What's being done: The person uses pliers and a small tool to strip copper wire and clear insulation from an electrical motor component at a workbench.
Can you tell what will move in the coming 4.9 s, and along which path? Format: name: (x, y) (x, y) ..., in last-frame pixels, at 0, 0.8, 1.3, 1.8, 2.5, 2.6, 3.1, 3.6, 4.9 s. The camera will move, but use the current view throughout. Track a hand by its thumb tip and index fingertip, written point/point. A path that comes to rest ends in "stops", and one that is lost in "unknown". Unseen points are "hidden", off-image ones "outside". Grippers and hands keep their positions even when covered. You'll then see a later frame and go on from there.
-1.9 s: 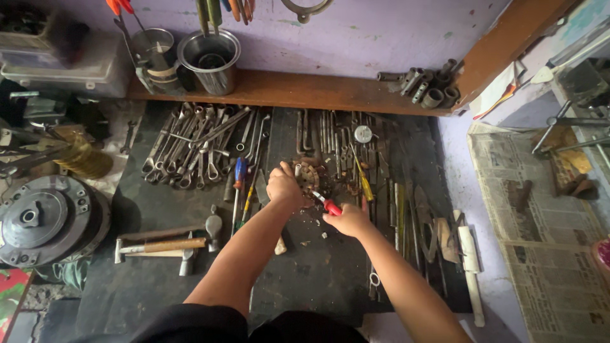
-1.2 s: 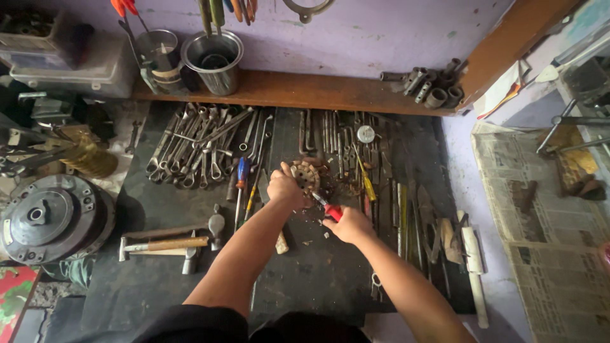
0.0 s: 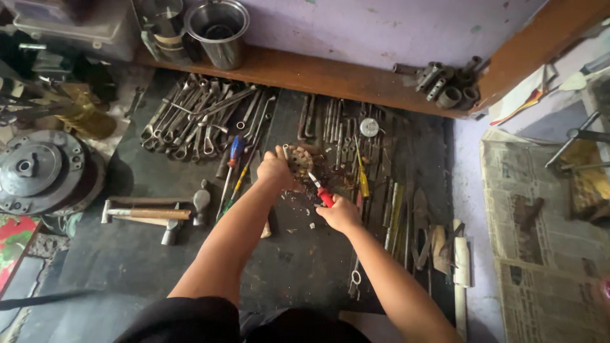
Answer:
red-handled cutting pliers: (322, 192) (322, 197) (323, 197) (321, 198) (325, 196) (327, 195) (323, 209) (318, 196) (319, 205)
left hand: (302, 193)/(273, 143) (302, 197)/(275, 144) (307, 193)/(276, 140) (301, 200)/(289, 145) stops
right hand: (318, 210)/(329, 207) (319, 214)/(329, 206) (322, 215)/(327, 205) (324, 216)/(326, 210) (326, 213)/(327, 207) (327, 213)/(327, 209) (329, 217)/(323, 218) (318, 202)/(320, 199) (321, 211)/(322, 211)

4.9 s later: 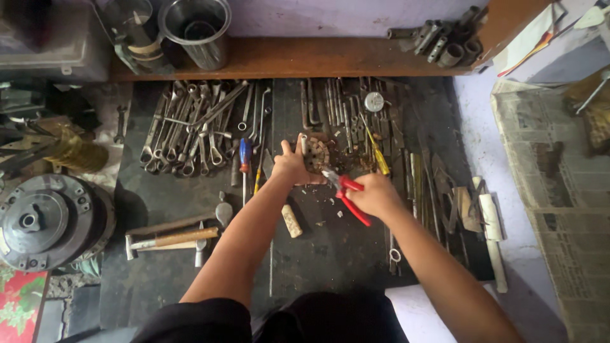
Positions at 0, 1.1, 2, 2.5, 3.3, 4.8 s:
red-handled cutting pliers: (345, 190) (341, 178) (336, 178) (340, 184) (342, 179) (341, 184)
right hand: (348, 195)/(349, 195) (340, 185)/(344, 184) (334, 185)/(343, 186) (337, 194)/(345, 182) (339, 197)/(346, 197) (339, 192)/(346, 183)

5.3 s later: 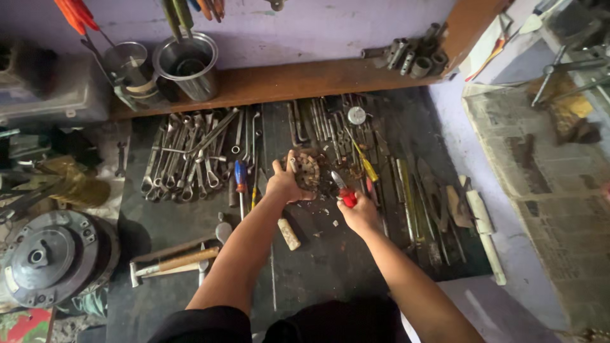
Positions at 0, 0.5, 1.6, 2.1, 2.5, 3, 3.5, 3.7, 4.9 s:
red-handled cutting pliers: (346, 193) (341, 201) (327, 187) (328, 184) (325, 181) (334, 194) stops
right hand: (339, 201)/(345, 192) (341, 202)/(344, 190) (332, 194)/(331, 185) (332, 188)/(331, 184) (330, 188)/(330, 179) (336, 210)/(335, 205) (348, 207)/(340, 210) (347, 206)/(345, 202) (334, 205)/(346, 198)

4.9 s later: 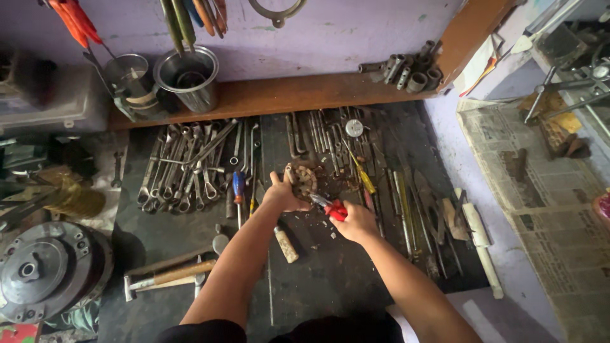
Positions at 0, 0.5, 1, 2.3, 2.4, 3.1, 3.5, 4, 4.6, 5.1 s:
red-handled cutting pliers: (333, 208) (349, 206) (351, 206) (355, 203) (356, 202) (354, 204) (355, 202) (352, 197) (341, 212) (341, 212)
round motor stator with copper windings: (303, 181) (304, 185) (302, 176) (300, 175) (300, 175) (300, 175) (305, 175) (321, 189) (311, 186) (311, 189)
yellow-handled screwdriver: (362, 172) (362, 172) (362, 172) (362, 172) (362, 172) (362, 172) (362, 172) (362, 172) (363, 178) (369, 188)
small silver metal tube: (291, 175) (292, 183) hidden hidden hidden (321, 225) stops
left hand: (310, 212)/(283, 165) (308, 214)/(285, 166) (306, 175)/(314, 159) (311, 193)/(307, 193) (304, 194)/(302, 194) (287, 189)/(285, 177) (294, 191)/(300, 170) (322, 204)/(325, 180) (314, 203)/(302, 180) (319, 206)/(309, 177)
right hand: (332, 219)/(344, 211) (341, 213)/(349, 205) (341, 213)/(348, 203) (342, 211)/(349, 212) (343, 210)/(350, 213) (342, 210)/(349, 211) (342, 211)/(348, 203) (336, 208)/(353, 194) (364, 189)/(370, 183) (370, 190)/(376, 184)

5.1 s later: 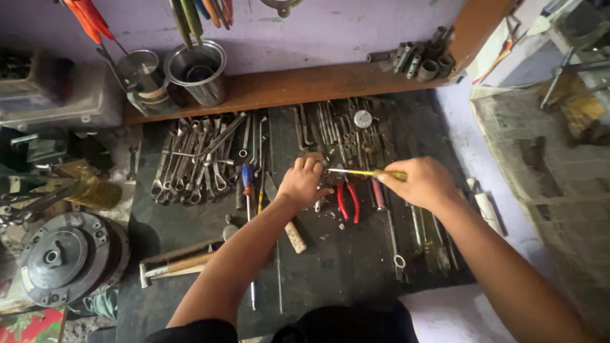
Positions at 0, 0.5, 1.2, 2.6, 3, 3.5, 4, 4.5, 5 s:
round motor stator with copper windings: (321, 176) (322, 177) (323, 174) (328, 177) (329, 173) (331, 165) (324, 174) stops
yellow-handled screwdriver: (379, 173) (372, 179) (343, 204) (341, 171) (349, 164) (346, 162) (377, 157) (364, 218) (364, 218)
left hand: (330, 193)/(319, 165) (332, 193)/(320, 163) (329, 190)/(319, 164) (322, 185)/(325, 171) (325, 180)/(329, 169) (320, 174)/(327, 166) (322, 197)/(322, 167) (332, 191)/(325, 165) (331, 191)/(323, 163)
right hand: (380, 175)/(386, 170) (371, 184)/(382, 188) (341, 220)/(342, 206) (354, 181)/(353, 182) (364, 168)/(345, 168) (362, 169)/(344, 166) (391, 169)/(383, 159) (344, 176)/(345, 165) (328, 173)/(332, 168)

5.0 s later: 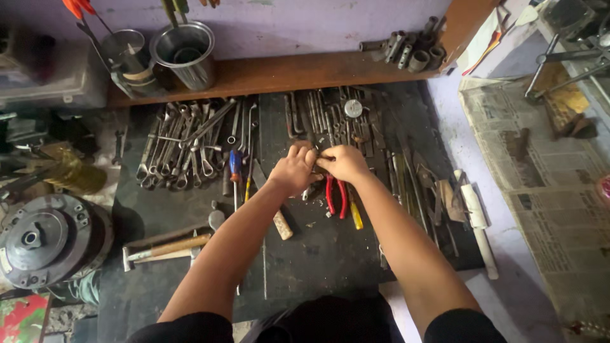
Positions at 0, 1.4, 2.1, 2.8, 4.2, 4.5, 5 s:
small clump of copper wire: hidden hidden hidden hidden hidden (293, 205) (394, 207)
left hand: (320, 180)/(312, 151) (306, 169)/(310, 143) (323, 150)/(313, 145) (321, 147)/(312, 144) (333, 151)/(322, 143) stops
right hand: (317, 161)/(321, 157) (306, 170)/(304, 169) (294, 175)/(301, 178) (297, 173)/(298, 178) (295, 173)/(301, 185) (297, 215)/(297, 213) (384, 222)/(380, 220)

